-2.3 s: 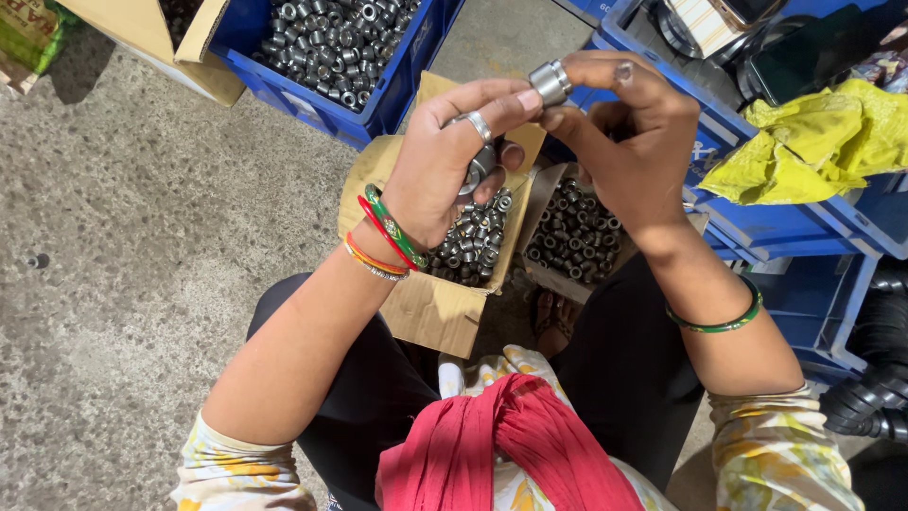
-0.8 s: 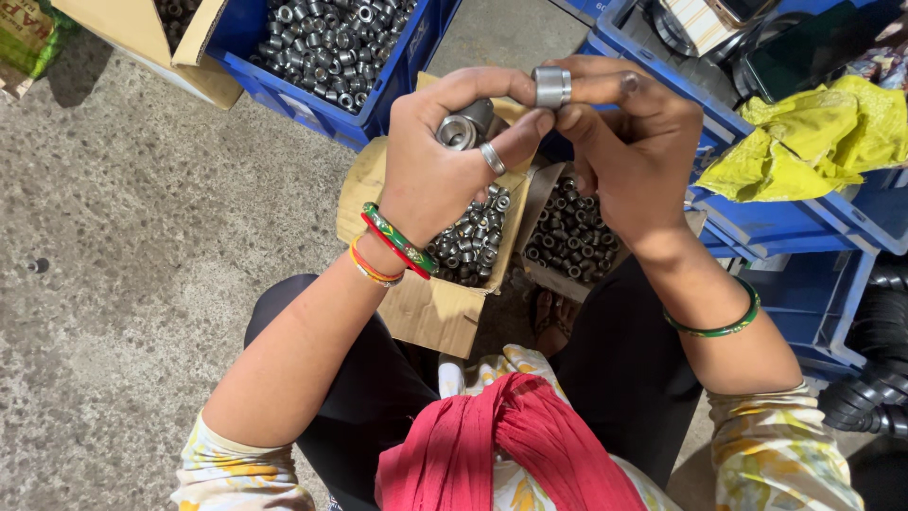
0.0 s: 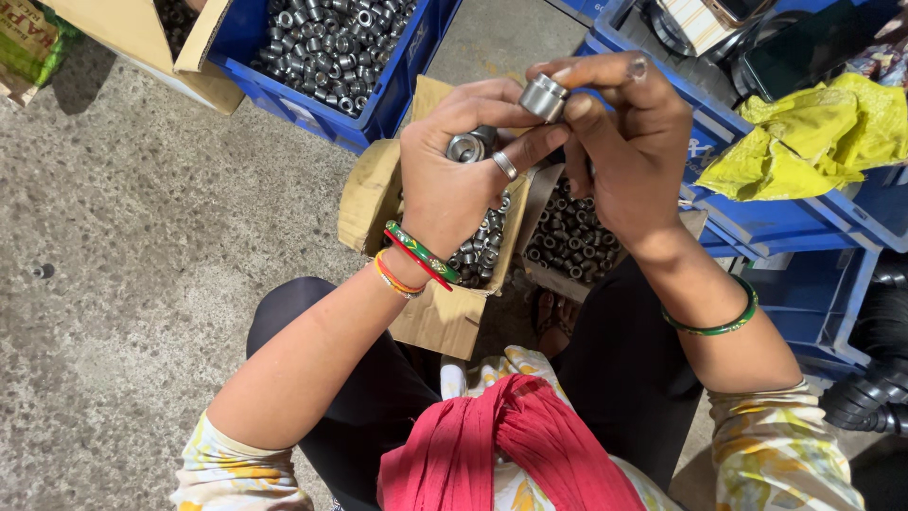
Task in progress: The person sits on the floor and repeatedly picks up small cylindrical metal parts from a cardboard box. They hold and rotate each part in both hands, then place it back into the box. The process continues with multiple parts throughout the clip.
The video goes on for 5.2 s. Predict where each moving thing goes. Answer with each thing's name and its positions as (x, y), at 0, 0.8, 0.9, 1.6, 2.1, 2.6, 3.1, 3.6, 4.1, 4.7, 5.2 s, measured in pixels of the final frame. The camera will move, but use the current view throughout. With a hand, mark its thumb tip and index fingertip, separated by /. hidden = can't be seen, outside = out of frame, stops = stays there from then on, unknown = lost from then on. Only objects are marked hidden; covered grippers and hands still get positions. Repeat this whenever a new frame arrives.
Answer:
grooved steel bushing: (543, 98) (548, 88) (552, 87) (562, 97) (567, 94) (553, 95) (556, 97) (554, 86) (552, 90) (544, 105) (542, 110)
handful of steel bushings: (471, 145) (460, 151) (456, 137) (469, 146) (459, 137) (456, 126) (460, 136) (465, 123) stops
left hand: (553, 142)/(540, 116) (526, 114)/(539, 107) (539, 124)/(536, 97) (549, 134)/(548, 111) (539, 125)/(525, 73) (527, 113)/(537, 72) (534, 139)/(531, 81) (539, 119)/(538, 64) (532, 130)/(543, 56) (514, 135)/(535, 85) (511, 136)/(526, 76)
right hand: (579, 92)/(567, 89) (575, 99)/(574, 101) (573, 101)/(570, 102) (599, 92)/(563, 114) (610, 84)/(581, 115) (570, 106)/(570, 115) (581, 109)/(569, 108) (573, 102)/(567, 105) (574, 109)/(566, 100) (561, 118)/(557, 109) (563, 127)/(552, 115)

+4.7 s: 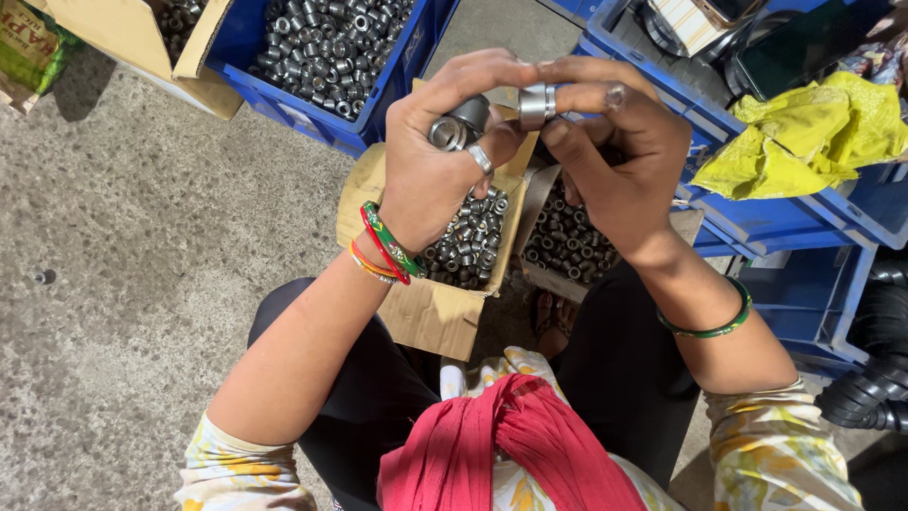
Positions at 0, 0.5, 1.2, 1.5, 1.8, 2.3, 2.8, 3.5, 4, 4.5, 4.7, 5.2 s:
grooved steel bushing: (536, 106) (535, 111) (544, 90) (550, 90) (552, 87) (553, 94) (555, 100) (549, 101) (547, 104) (544, 106) (550, 103) hidden
handful of steel bushings: (457, 126) (456, 126) (462, 130) (464, 132) (463, 130) (469, 134) (474, 136) (470, 134) (474, 138) (477, 140) (485, 144) (474, 170)
left hand: (508, 137)/(527, 87) (504, 138)/(518, 79) (533, 133)/(533, 64) (540, 130)/(538, 79) (544, 123)/(541, 85) (555, 142)/(539, 75) (549, 139)/(540, 114) (560, 147)/(530, 102) (563, 145)/(532, 114) (565, 141)/(535, 121) (550, 137)/(539, 116) (465, 68)/(503, 99)
right hand: (553, 119)/(549, 110) (555, 129)/(544, 117) (572, 112)/(556, 101) (572, 108)/(557, 103) (573, 106)/(561, 107) (585, 100)/(572, 108) (589, 99)/(567, 115) (591, 90)/(565, 108) (582, 88)/(560, 108) (575, 81)/(554, 92) (583, 88)/(575, 97) (581, 116)/(578, 113)

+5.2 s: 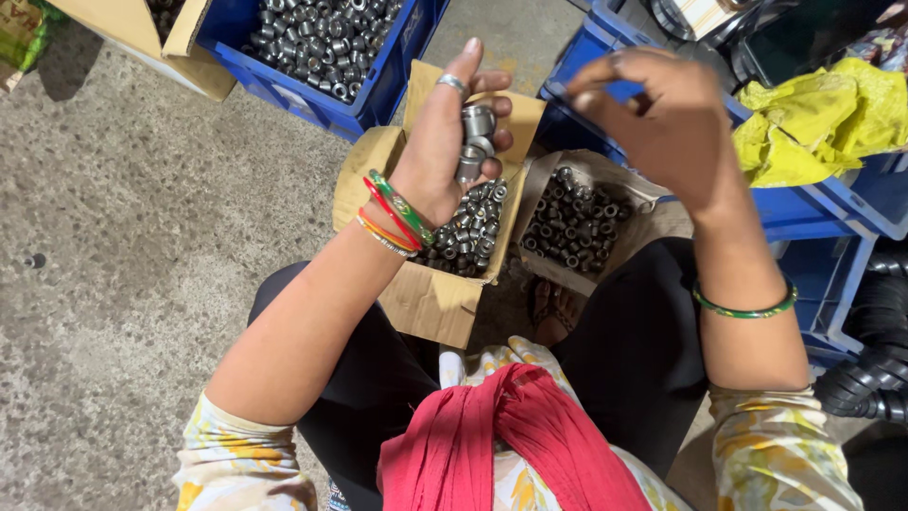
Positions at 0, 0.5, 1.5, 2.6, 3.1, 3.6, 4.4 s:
grooved steel bushing: (478, 121) (514, 90) (549, 82) (558, 84) (550, 78) (546, 88) (540, 90)
handful of steel bushings: (474, 155) (476, 137) (466, 121) (469, 123) (476, 116) (478, 149) (474, 160)
left hand: (466, 48)/(505, 82) (483, 50)/(519, 82) (535, 122)/(536, 52) (537, 118)/(548, 63) (549, 117)/(534, 54) (526, 88)/(535, 88) (514, 93)/(516, 90)
right hand: (584, 100)/(582, 97) (525, 101)/(536, 84) (577, 89)/(558, 88) (588, 84)/(563, 84) (579, 85)/(559, 87) (566, 85)/(550, 100) (575, 75)/(547, 92)

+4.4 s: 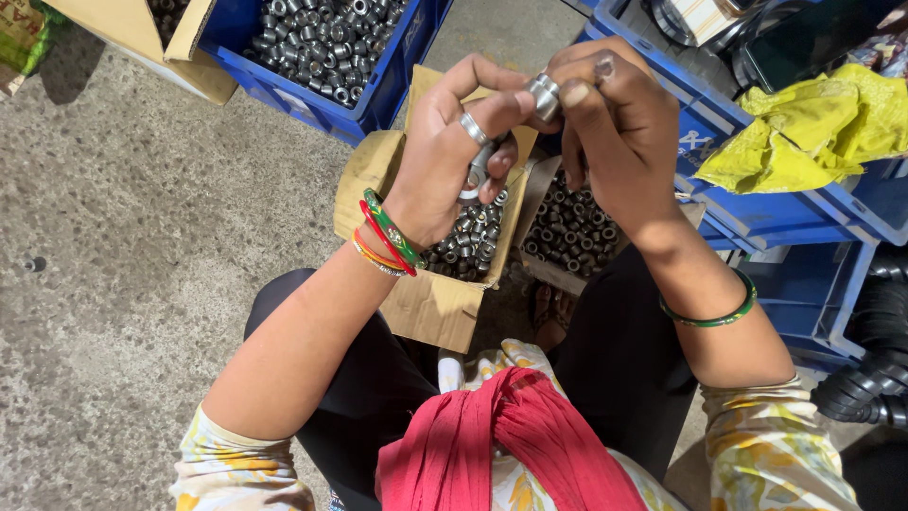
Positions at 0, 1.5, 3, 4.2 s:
grooved steel bushing: hidden (534, 138) (543, 83) (552, 90)
handful of steel bushings: (477, 166) (497, 174) (458, 132) (461, 129)
left hand: (517, 100)/(519, 97) (522, 114)/(550, 109) (530, 120)/(527, 54) (535, 115)/(547, 71)
right hand: (578, 82)/(550, 98) (644, 102)/(645, 101) (566, 99)/(557, 93) (563, 113)/(568, 97)

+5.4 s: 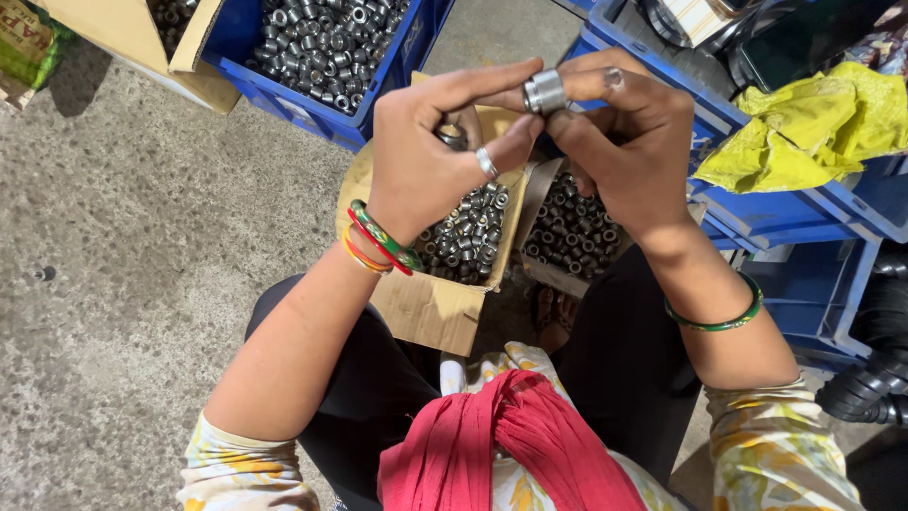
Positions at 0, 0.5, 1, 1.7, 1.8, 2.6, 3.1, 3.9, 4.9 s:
handful of steel bushings: (451, 138) (457, 182) (457, 179) (456, 135) (460, 139) (458, 138) (463, 153) (462, 184) (456, 154)
left hand: (530, 128)/(533, 60) (519, 103)/(537, 87) (513, 87)/(531, 85) (538, 129)/(533, 45) (539, 131)/(539, 55) (537, 126)/(537, 82) (539, 139)/(534, 83) (531, 113)/(545, 85) (519, 111)/(533, 63)
right hand: (557, 114)/(549, 101) (549, 117)/(546, 104) (538, 119)/(541, 109) (579, 111)/(582, 80) (572, 107)/(553, 103) (569, 120)/(568, 100) (566, 121)/(566, 115) (558, 111)/(562, 97) (561, 110)/(556, 95)

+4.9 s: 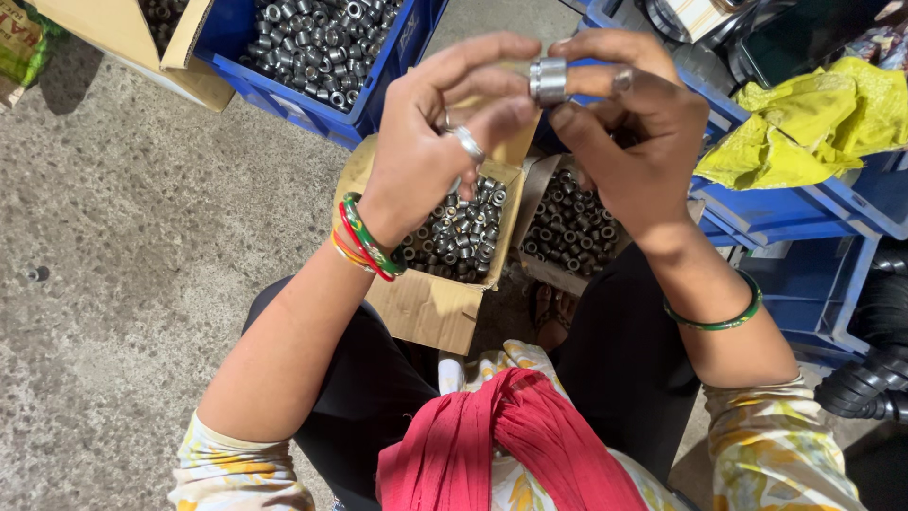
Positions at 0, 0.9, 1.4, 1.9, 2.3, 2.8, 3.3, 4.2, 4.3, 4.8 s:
grooved steel bushing: (548, 81) (551, 121) hidden hidden hidden hidden hidden hidden hidden hidden
grooved steel bushing: hidden hidden (476, 130) (504, 107) (536, 79) (534, 82) (548, 82) (552, 93) (554, 92) (564, 91)
handful of steel bushings: (453, 153) (457, 137) (464, 172) (455, 177) hidden hidden hidden hidden hidden (462, 154)
left hand: (517, 109)/(530, 60) (508, 96)/(524, 46) (453, 44)/(498, 67) (479, 92)/(504, 79) (522, 109)/(520, 62) (528, 112)/(515, 63) (524, 115)/(541, 80) (536, 120)/(536, 72) (536, 127)/(534, 69) (541, 134)/(540, 71)
right hand: (559, 108)/(554, 93) (597, 59)/(520, 84) (493, 150)/(488, 105) (525, 112)/(517, 99) (564, 87)/(549, 84) (548, 102)/(541, 94) (568, 92)/(554, 101) (567, 116)/(562, 106) (570, 114)/(563, 105) (585, 106)/(564, 95)

